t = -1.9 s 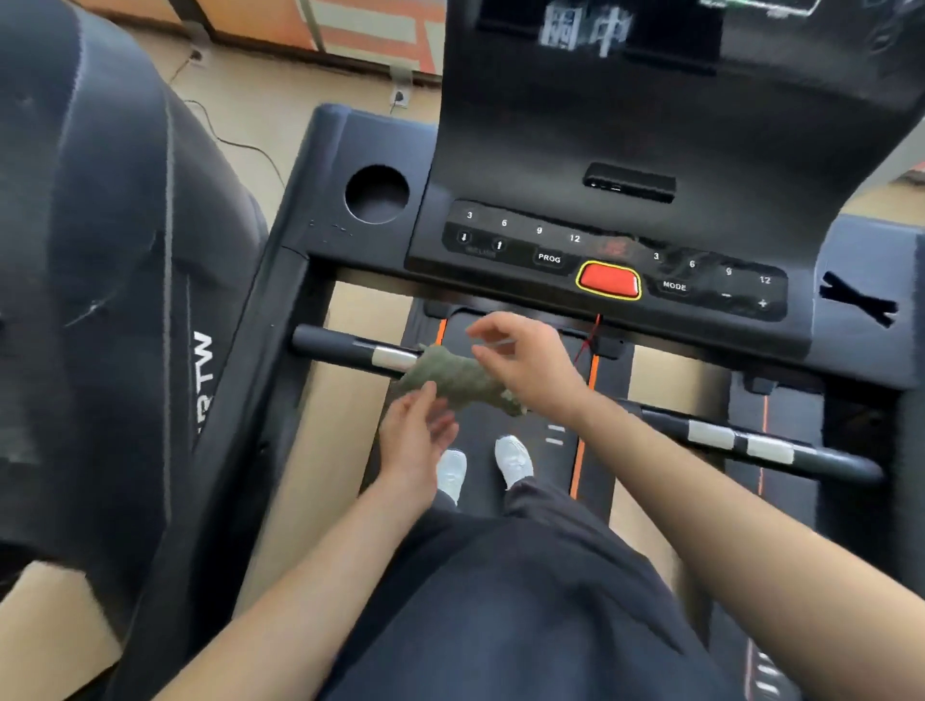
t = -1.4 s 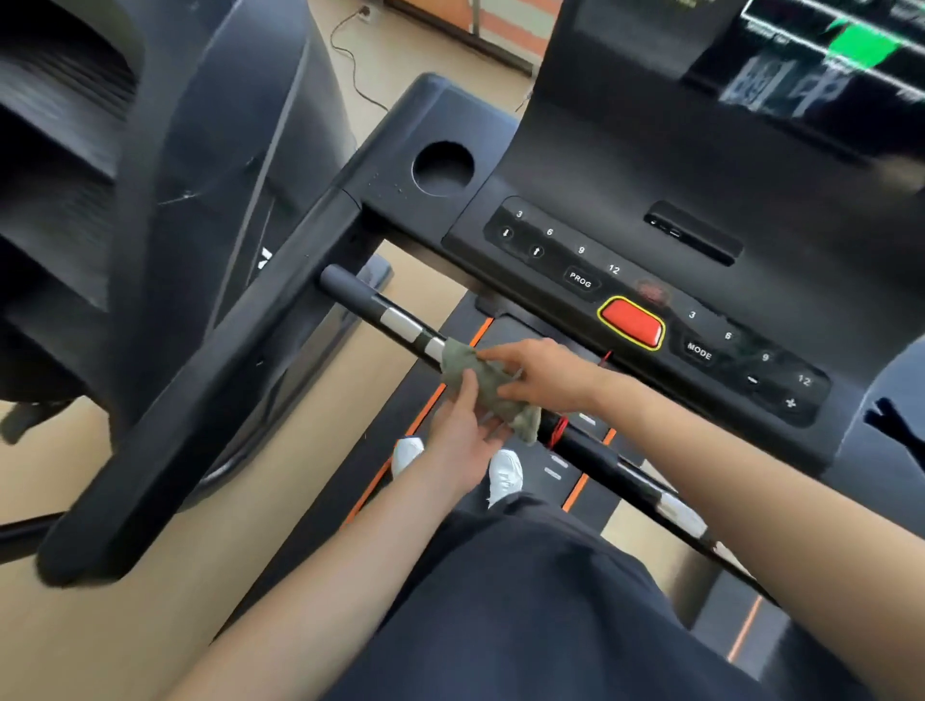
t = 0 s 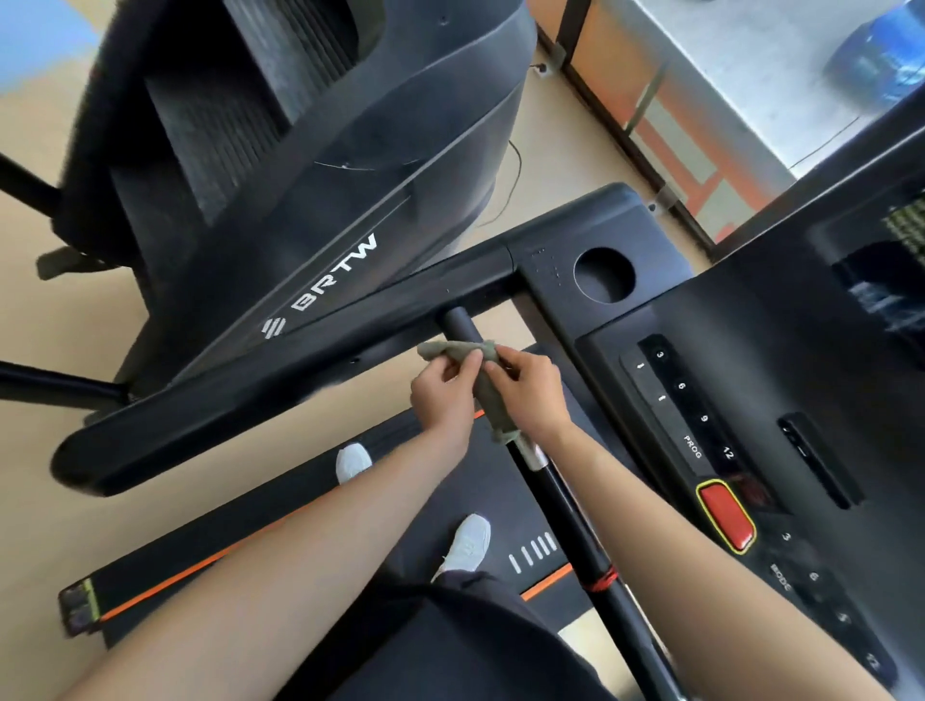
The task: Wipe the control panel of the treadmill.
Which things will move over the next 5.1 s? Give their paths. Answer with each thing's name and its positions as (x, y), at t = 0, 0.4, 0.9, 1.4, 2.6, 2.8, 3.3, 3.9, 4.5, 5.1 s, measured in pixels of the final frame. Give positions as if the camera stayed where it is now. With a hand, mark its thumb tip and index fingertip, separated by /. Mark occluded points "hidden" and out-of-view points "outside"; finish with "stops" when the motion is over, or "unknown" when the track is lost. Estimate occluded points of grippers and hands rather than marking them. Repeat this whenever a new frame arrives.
green cleaning cloth: (483, 379) (469, 353) (494, 401) (558, 523) (515, 311) (585, 215) (532, 254) (594, 218) (571, 256) (599, 226)
left hand: (474, 354)/(476, 359) (450, 317)/(452, 332) (488, 390)/(501, 403) (559, 527)/(566, 527) (490, 263)/(491, 240) (536, 178)/(543, 141) (480, 256)/(484, 233) (482, 284)/(471, 236) stops
right hand: (493, 365)/(484, 360) (467, 315)/(466, 308) (497, 399)/(494, 376) (571, 535)/(566, 490) (574, 312)/(574, 319) (644, 236)/(641, 224) (535, 294)/(553, 267) (593, 199)/(622, 176) (537, 266)/(574, 234) (575, 200)/(611, 176)

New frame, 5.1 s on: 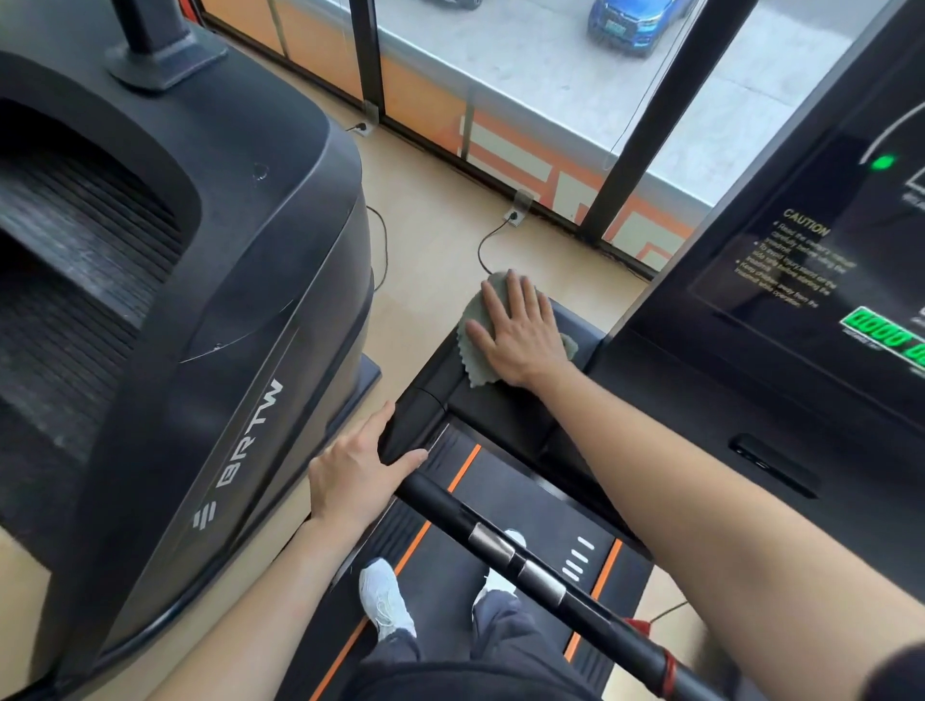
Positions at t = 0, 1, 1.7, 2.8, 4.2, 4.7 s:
green cleaning cloth: (503, 331) (485, 394) (474, 380) (542, 374) (494, 334) (476, 381)
left hand: (424, 446)/(387, 394) (423, 444)/(387, 391) (423, 445)/(388, 393) (426, 448)/(387, 394) (426, 448)/(390, 395) (463, 384)/(447, 369)
right hand: (472, 320)/(491, 279) (444, 444)/(455, 388) (441, 425)/(438, 378) (510, 405)/(513, 362) (463, 374)/(448, 324) (497, 364)/(487, 330)

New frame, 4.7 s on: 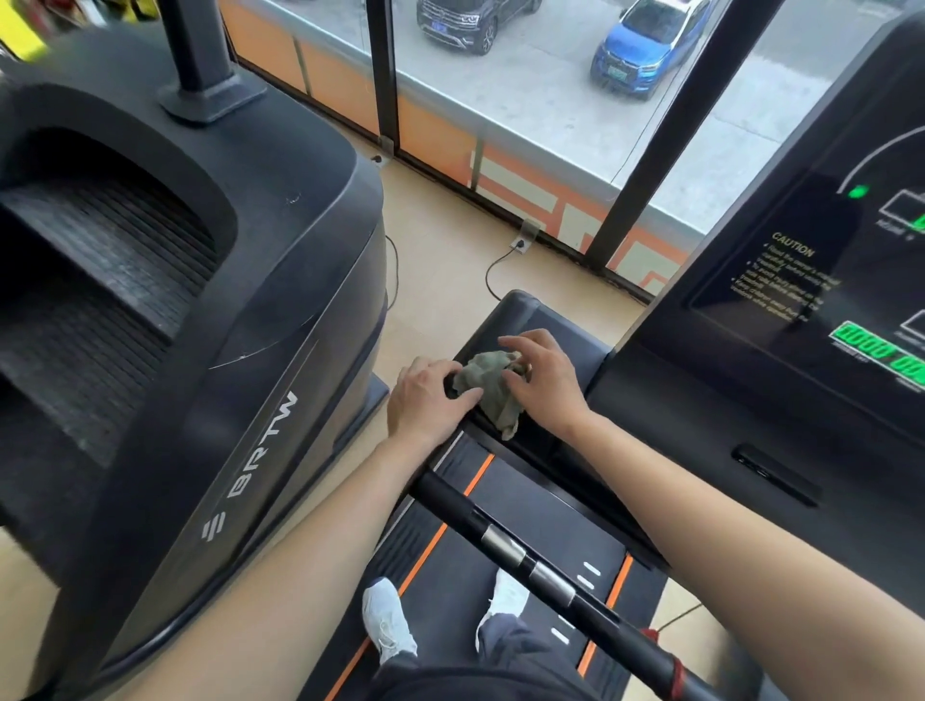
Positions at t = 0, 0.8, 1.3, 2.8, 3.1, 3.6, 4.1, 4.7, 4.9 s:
green cleaning cloth: (490, 387) (432, 383) (405, 449) (322, 575) (259, 659) outside outside outside outside
left hand: (478, 389)/(463, 377) (362, 418)/(394, 401) (369, 497)/(379, 481) (340, 601)/(283, 547) (276, 687)/(213, 632) outside outside outside outside
right hand: (509, 372)/(501, 340) (482, 426)/(461, 413) (422, 445)/(416, 412) (347, 597)/(313, 530) (277, 689)/(247, 608) outside outside outside outside

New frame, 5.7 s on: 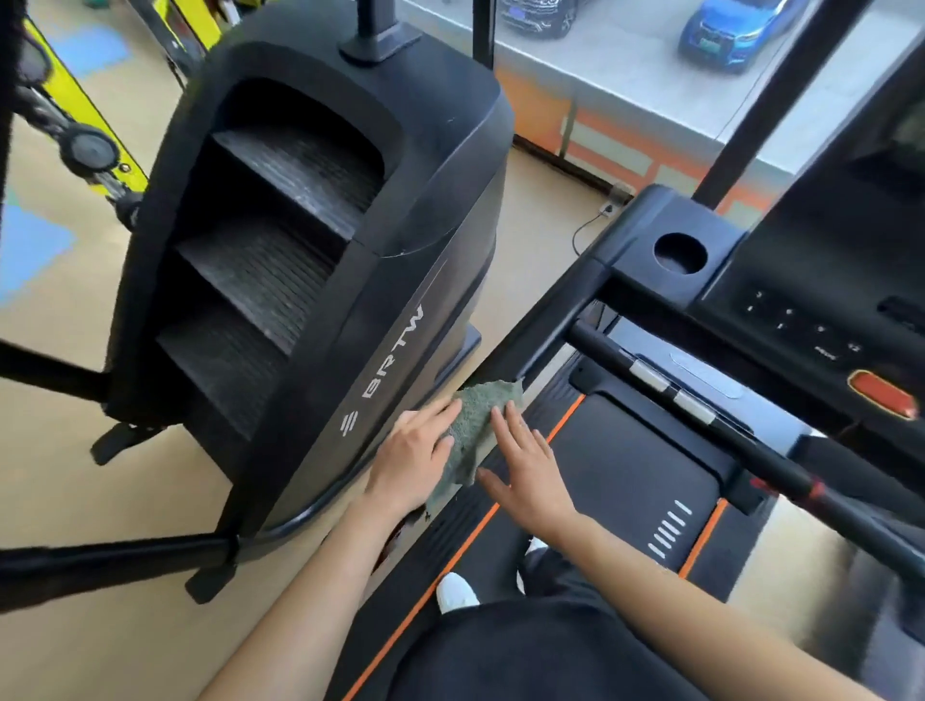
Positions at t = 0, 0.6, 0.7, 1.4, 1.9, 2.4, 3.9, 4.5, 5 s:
green cleaning cloth: (471, 431) (520, 383) (533, 369) (538, 364) (479, 429) (400, 519) (377, 513) (372, 502) (461, 403)
left hand: (446, 435)/(457, 397) (524, 366)/(545, 331) (537, 355)/(553, 318) (533, 372)/(544, 324) (471, 443)/(480, 386) (385, 542)/(396, 476) (343, 526)/(345, 510) (351, 504)/(357, 497) (446, 395)/(446, 404)
right hand: (478, 471)/(494, 406) (533, 373)/(545, 351) (546, 361)/(557, 342) (537, 357)/(555, 346) (477, 423)/(495, 404) (391, 521)/(416, 487) (362, 497)/(365, 499) (364, 479)/(368, 492) (457, 379)/(458, 394)

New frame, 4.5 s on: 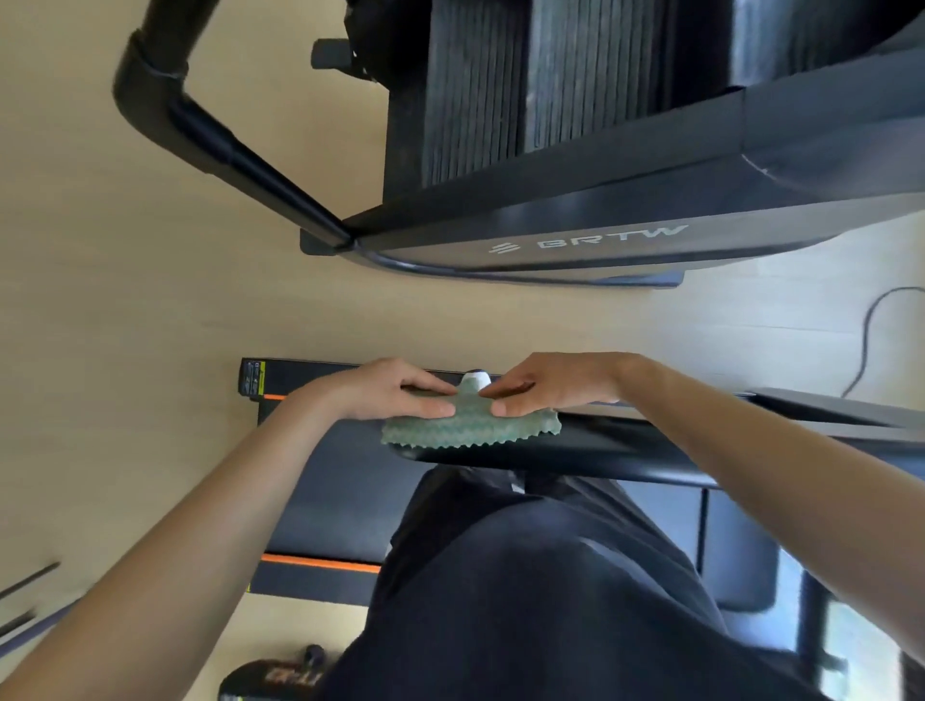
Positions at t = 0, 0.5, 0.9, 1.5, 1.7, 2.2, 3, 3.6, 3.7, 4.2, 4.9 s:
green cleaning cloth: (471, 421) (636, 437) (771, 455) outside outside (880, 476) (588, 440) (642, 431) (669, 444) (658, 456) (633, 532)
left hand: (455, 409)/(463, 392) (639, 429)/(617, 405) (764, 450)/(740, 421) outside/(918, 454) outside (892, 494)/(848, 434) (574, 456)/(574, 406) (607, 423)/(621, 416) (638, 432)/(653, 415) (626, 453)/(649, 438) (640, 515)/(660, 493)
right hand: (486, 406)/(476, 402) (667, 423)/(640, 415) (818, 443)/(781, 433) outside outside (919, 486)/(881, 441) (617, 464)/(606, 406) (634, 449)/(650, 436) (645, 463)/(681, 442) (614, 501)/(648, 484) (656, 527)/(637, 507)

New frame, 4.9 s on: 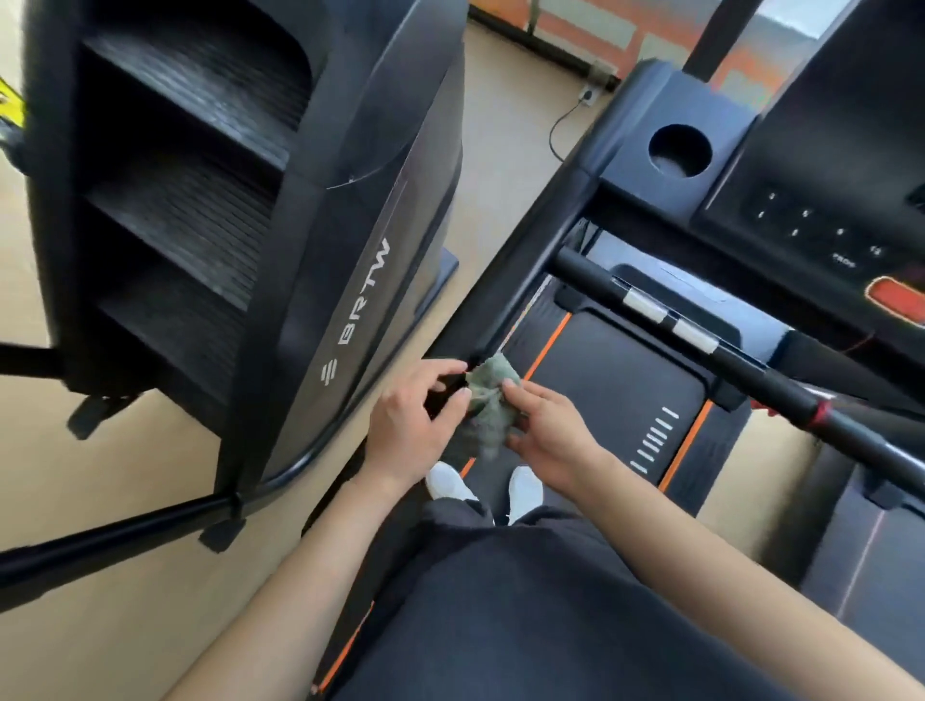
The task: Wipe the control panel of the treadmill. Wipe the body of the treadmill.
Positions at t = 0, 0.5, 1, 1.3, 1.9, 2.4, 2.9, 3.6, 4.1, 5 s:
green cleaning cloth: (490, 405) (502, 360) (509, 341) (534, 308) (530, 313) (454, 417) (396, 506) (419, 479) (498, 359) (607, 270)
left hand: (461, 392)/(461, 369) (452, 377)/(446, 333) (452, 375)/(445, 333) (454, 374)/(445, 331) (452, 372)/(444, 332) (454, 373)/(445, 332) (456, 377)/(437, 338) (454, 376)/(436, 336) (451, 374)/(434, 337) (454, 373)/(438, 348)
right hand: (504, 386)/(489, 390) (512, 341)/(496, 350) (541, 330)/(505, 321) (565, 305)/(539, 288) (550, 295)/(525, 295) (476, 396)/(443, 402) (424, 484)/(388, 488) (446, 470)/(417, 459) (501, 358)/(487, 347) (629, 317)/(608, 313)

